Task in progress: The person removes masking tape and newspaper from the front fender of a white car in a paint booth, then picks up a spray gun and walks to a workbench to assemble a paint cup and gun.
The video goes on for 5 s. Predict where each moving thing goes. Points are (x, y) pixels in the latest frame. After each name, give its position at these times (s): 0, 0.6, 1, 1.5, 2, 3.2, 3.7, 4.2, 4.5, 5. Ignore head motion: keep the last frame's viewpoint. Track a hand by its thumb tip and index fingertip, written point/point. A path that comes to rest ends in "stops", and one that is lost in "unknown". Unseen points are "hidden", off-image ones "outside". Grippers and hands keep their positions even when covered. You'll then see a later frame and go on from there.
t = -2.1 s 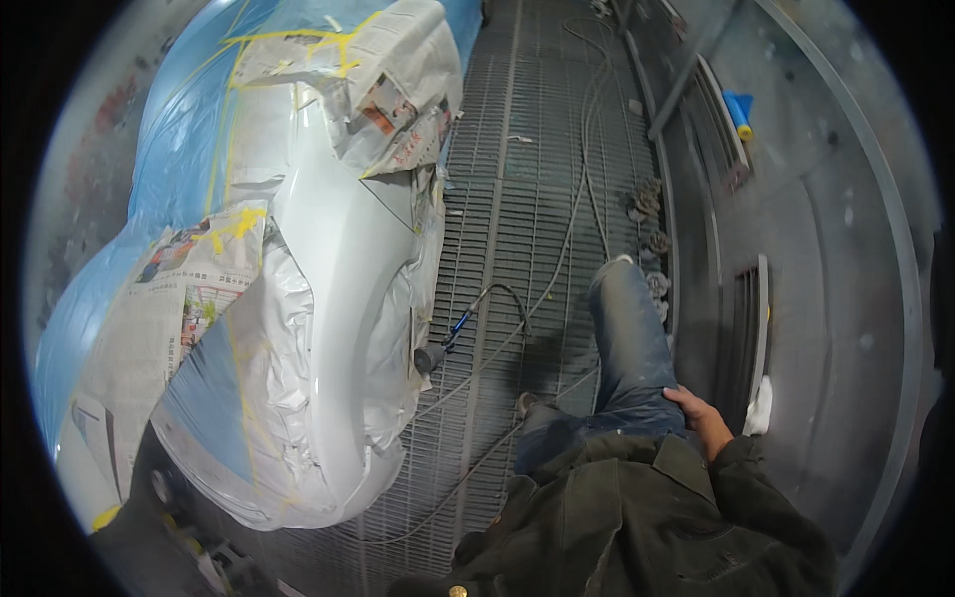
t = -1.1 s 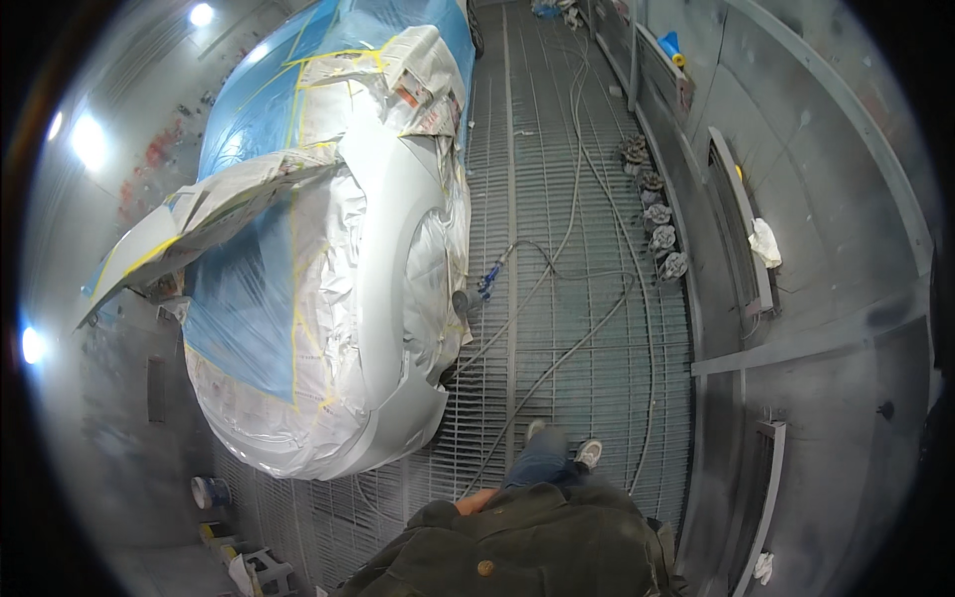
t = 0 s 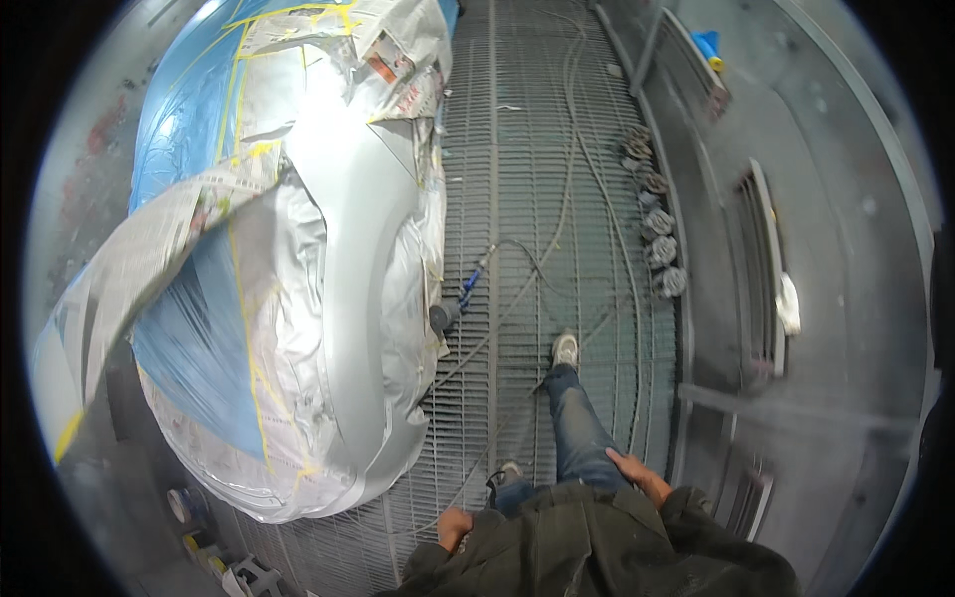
blue spray gun with grey cup: (455, 306) (455, 306) (455, 306) (455, 306) hidden (466, 323) (520, 328) (546, 251) (563, 194) (579, 104)
long grey air hose: (539, 275) (539, 275) (539, 275) (539, 275) (539, 275) (533, 261) (604, 270) (555, 315) (583, 297) (629, 266)
left hand: (475, 513)/(465, 517) (509, 342)/(502, 334) (430, 129)/(409, 111) (419, 119)/(392, 108) (465, 162)/(446, 148) (477, 308)/(477, 308) (543, 313)/(542, 315) (593, 269)/(589, 270) (602, 217)/(601, 205) (615, 220)/(610, 222)
right hand: (607, 452)/(612, 465) (610, 369)/(627, 384) (614, 354)/(632, 352) (639, 327)/(646, 331) (648, 316)/(655, 320) (611, 298)/(622, 293) (592, 293)/(585, 275) (577, 268)/(569, 255) (581, 231)/(584, 224) (588, 118)/(591, 129)

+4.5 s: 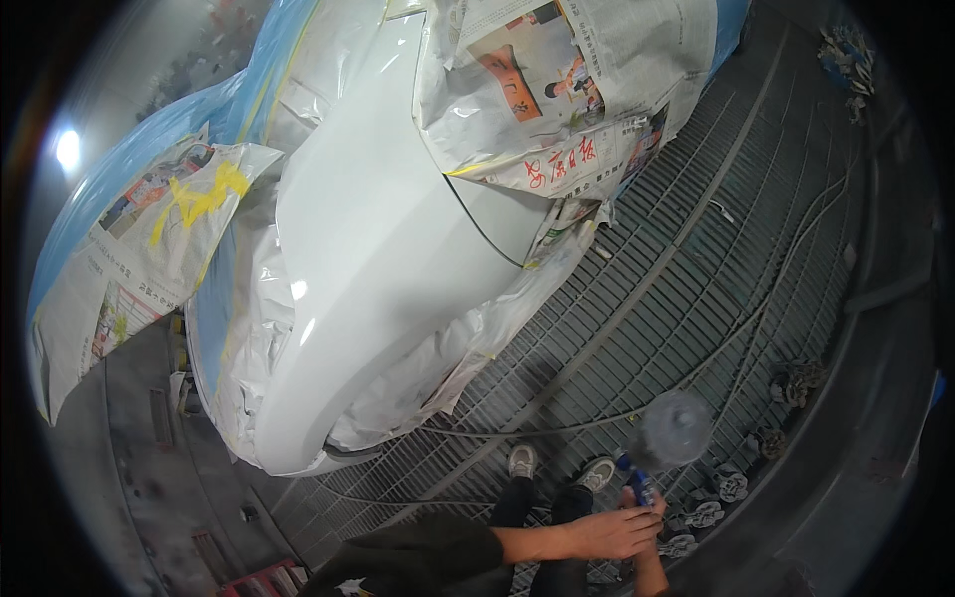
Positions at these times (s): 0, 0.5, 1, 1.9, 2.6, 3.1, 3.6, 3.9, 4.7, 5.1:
blue spray gun with grey cup: (654, 455) (776, 448) (836, 474) (789, 507) (765, 451) (743, 320) (738, 153) (782, 192) (899, 188) (888, 144)
long grey air hose: (571, 526) (633, 551) (637, 580) (639, 537) (418, 529) (444, 464) (493, 462) (586, 439) (713, 380) (727, 368)
left hand: (636, 544)/(654, 531) (642, 557)/(646, 541) (653, 577)/(661, 561) (633, 516)/(630, 499) (483, 551)/(488, 556) (516, 527)/(527, 534) (611, 476)/(617, 484) (770, 403)/(770, 408) (869, 299)/(866, 297) (875, 277)/(872, 277)
right hand: (629, 495)/(644, 484) (762, 461)/(745, 480) (823, 489)/(814, 498) (768, 516)/(755, 535) (708, 543)/(722, 525) (704, 478)/(708, 441) (721, 306)/(692, 287) (809, 176)/(791, 174) (901, 160)/(899, 169) (886, 116)/(881, 117)

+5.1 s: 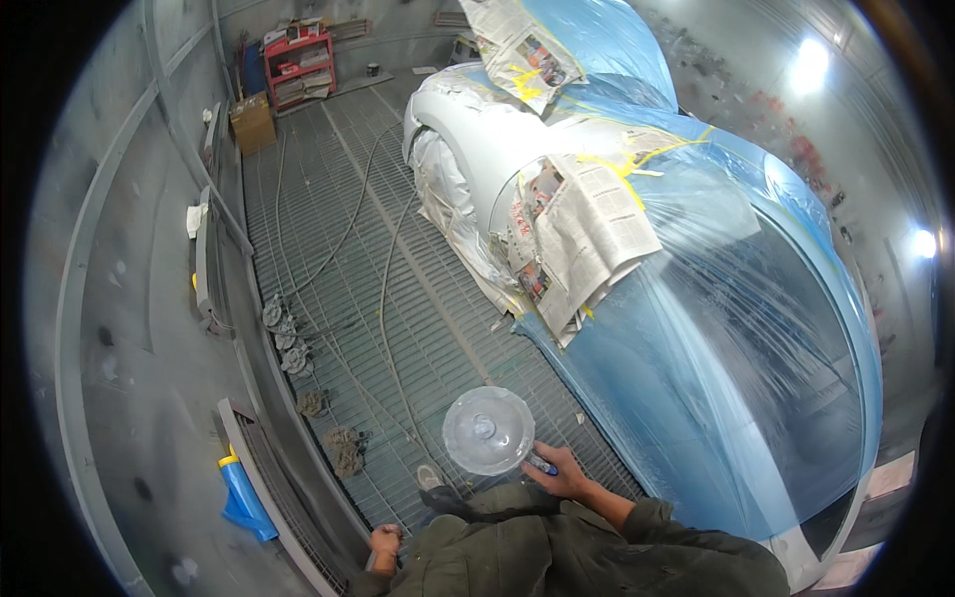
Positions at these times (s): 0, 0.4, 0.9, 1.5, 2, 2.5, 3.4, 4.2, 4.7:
blue spray gun with grey cup: (494, 434) (608, 474) (648, 477) (609, 471) (598, 466) (536, 470) (569, 441) (503, 329) (518, 290)
long grey air hose: (388, 351) (413, 384) (425, 379) (395, 344) (393, 342) (388, 346) (391, 373) (393, 283) (400, 238)
left hand: (394, 530)/(396, 527) (471, 529)/(464, 524) (485, 541)/(480, 536) (452, 512)/(447, 508) (430, 507)/(426, 502) (428, 490)/(417, 492) (422, 509)/(416, 509) (425, 373)/(425, 377) (433, 332)/(428, 333)
right hand: (526, 468)/(521, 439) (619, 507)/(620, 488) (641, 514)/(643, 510) (592, 509)/(594, 505) (582, 509)/(587, 500) (553, 502)/(556, 478) (551, 483)/(553, 475) (533, 345)/(527, 319) (533, 308)/(537, 283)

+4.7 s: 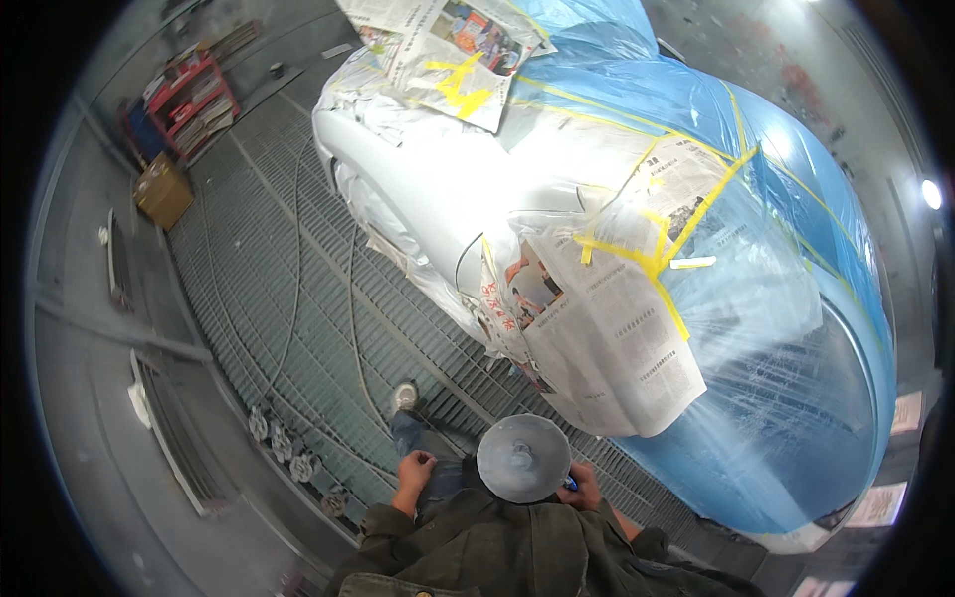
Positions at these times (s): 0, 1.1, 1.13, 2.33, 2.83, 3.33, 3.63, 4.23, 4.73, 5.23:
blue spray gun with grey cup: (525, 461) (463, 450) (460, 453) (450, 504) (454, 496) (459, 491) (459, 490) (456, 492) (457, 497) (297, 478)
long grey air hose: (355, 351) (334, 315) (335, 316) (344, 347) (342, 352) (346, 357) (343, 352) (341, 338) (352, 284) (333, 266)
left hand: (433, 460)/(428, 458) (373, 408)/(369, 413) (374, 411)/(370, 416) (373, 454)/(368, 449) (375, 454)/(370, 451) (378, 453)/(372, 449) (379, 453)/(373, 449) (372, 440)/(367, 437) (380, 368)/(378, 364) (295, 283)/(296, 280)
right hand: (548, 482)/(548, 448) (456, 490)/(465, 470) (456, 494)/(465, 472) (464, 537)/(480, 508) (466, 529)/(482, 503) (466, 527)/(483, 500) (465, 525)/(482, 497) (457, 525)/(471, 500) (421, 496)/(436, 500) (271, 434)/(270, 438)

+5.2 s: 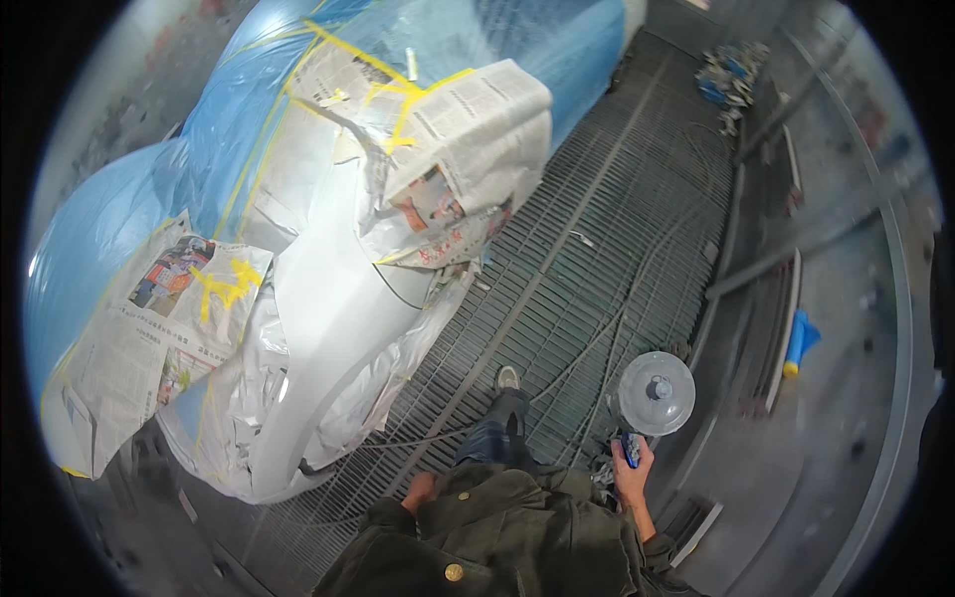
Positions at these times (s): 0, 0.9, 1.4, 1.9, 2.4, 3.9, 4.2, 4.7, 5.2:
blue spray gun with grey cup: (651, 403) outside outside outside outside (624, 508) (693, 405) (682, 193) (632, 120)
long grey air hose: (415, 440) (430, 519) (372, 561) (350, 596) outside (489, 452) (443, 443) (466, 401) (588, 351)
left hand: (442, 479)/(437, 480) (359, 549)/(347, 541) (298, 584)/(296, 581) outside outside (406, 515)/(406, 516) (457, 472)/(452, 477) (539, 328)/(535, 335) (692, 260)/(696, 264)
right hand: (615, 443)/(620, 444) outside outside outside outside (592, 544)/(604, 535) (663, 438)/(670, 431) (677, 227)/(678, 212) (661, 127)/(653, 128)

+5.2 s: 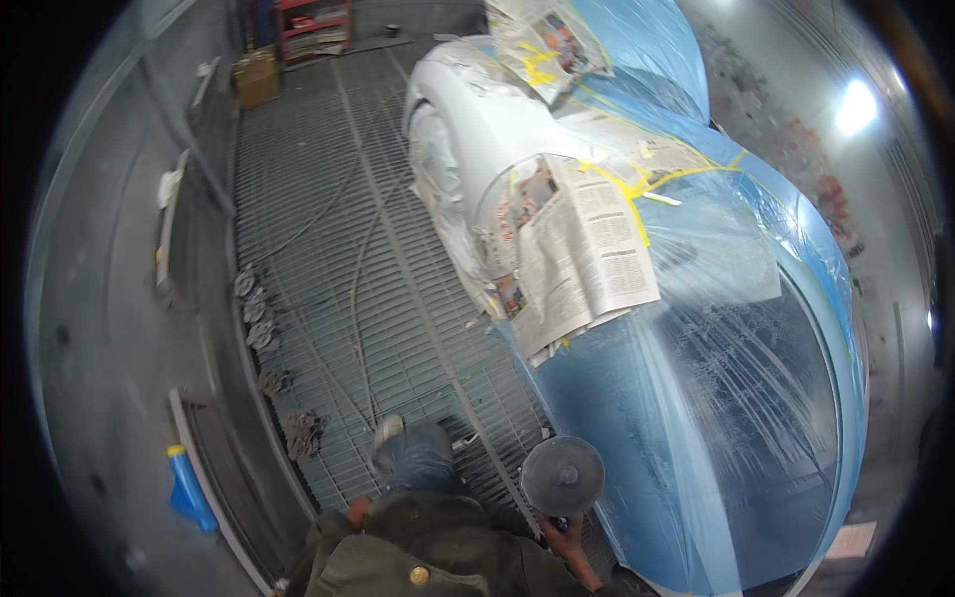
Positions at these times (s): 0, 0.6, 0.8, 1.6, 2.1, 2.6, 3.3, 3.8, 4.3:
blue spray gun with grey cup: (563, 482) (510, 579) outside (621, 595) (606, 583) (565, 593) outside outside outside
long grey air hose: (357, 328) (364, 446) (366, 459) (397, 519) (390, 514) (368, 455) (365, 458) (358, 446) (356, 444)
left hand: (372, 502)/(365, 505) (405, 593)/outside outside outside outside outside (409, 590)/(403, 590) (408, 583)/(402, 583) (402, 579)/(397, 579)
right hand: (538, 520)/(542, 509) outside outside outside outside outside outside outside outside

